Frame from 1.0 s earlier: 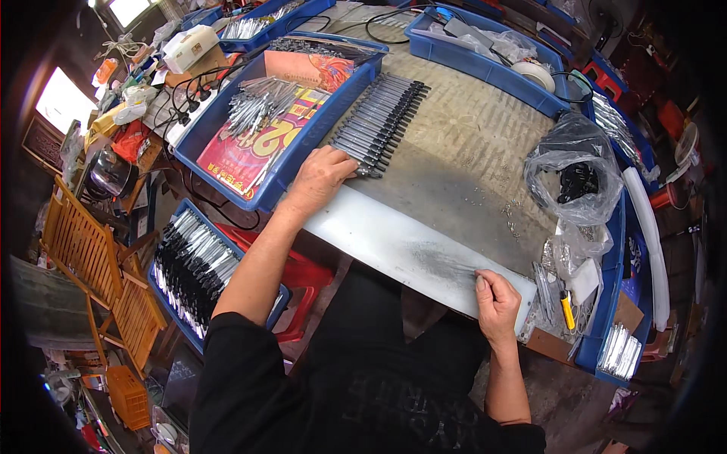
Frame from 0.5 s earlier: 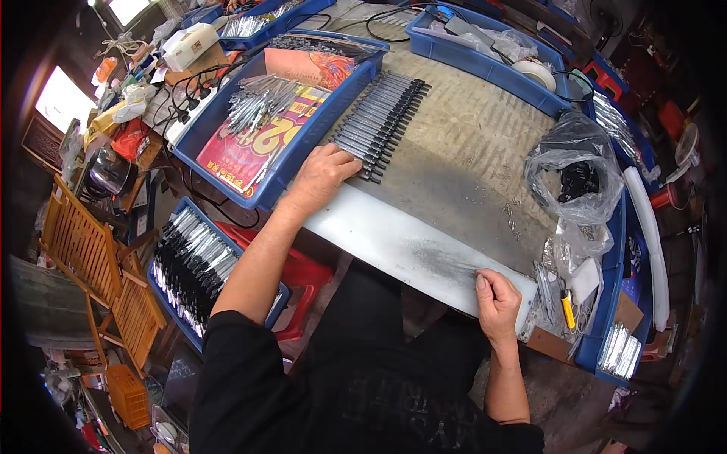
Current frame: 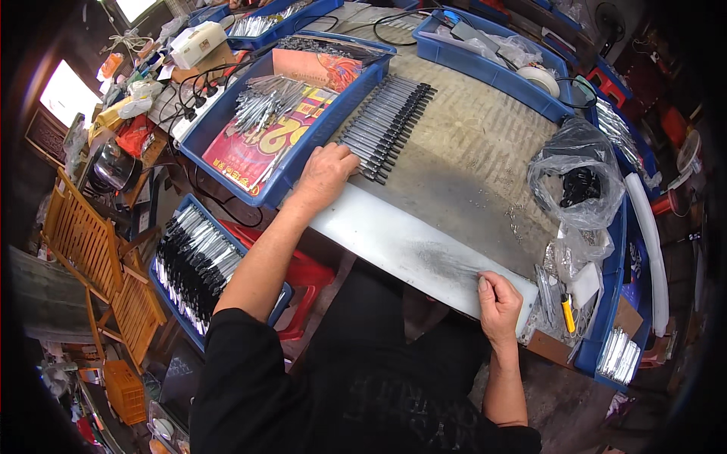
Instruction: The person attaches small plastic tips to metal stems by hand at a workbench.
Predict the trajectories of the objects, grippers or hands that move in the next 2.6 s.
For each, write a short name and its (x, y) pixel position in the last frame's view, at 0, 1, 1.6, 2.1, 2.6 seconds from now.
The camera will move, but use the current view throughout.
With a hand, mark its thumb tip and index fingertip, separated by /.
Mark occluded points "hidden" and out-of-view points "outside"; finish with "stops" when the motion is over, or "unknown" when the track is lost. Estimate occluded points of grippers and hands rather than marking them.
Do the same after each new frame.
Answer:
clear silvery pen barrel: hidden (274, 171) (363, 190) (444, 274) (448, 289)
left hand: (353, 168)/(353, 166) (279, 162)/(272, 156) (369, 188)/(372, 179) (449, 282)/(451, 276) (453, 291)/(455, 288)

